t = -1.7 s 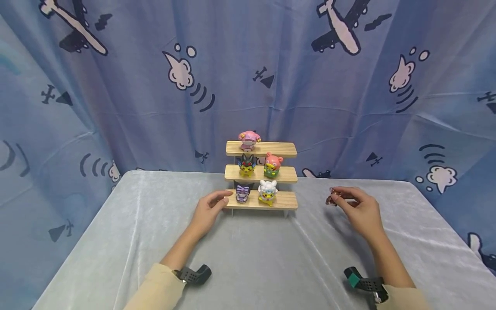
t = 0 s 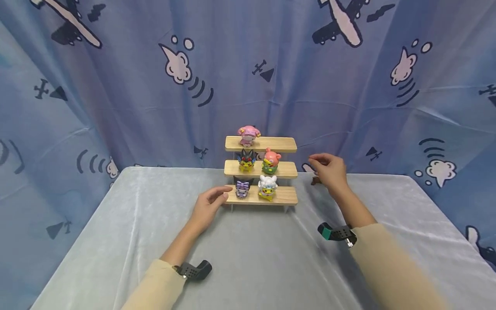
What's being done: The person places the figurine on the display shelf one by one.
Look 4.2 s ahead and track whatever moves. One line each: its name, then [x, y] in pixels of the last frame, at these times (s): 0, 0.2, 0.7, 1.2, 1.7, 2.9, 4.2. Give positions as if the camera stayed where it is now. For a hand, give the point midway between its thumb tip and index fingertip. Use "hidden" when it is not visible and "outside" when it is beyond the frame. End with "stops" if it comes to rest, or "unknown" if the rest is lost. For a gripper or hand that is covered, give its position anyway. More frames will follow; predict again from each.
small brown figurine: [316, 180] [317, 180] [323, 177] [322, 175] [322, 177] [308, 173] [284, 141]
right hand: [318, 160] [324, 172] [328, 177] [327, 171] [325, 169] [315, 172] [290, 139]

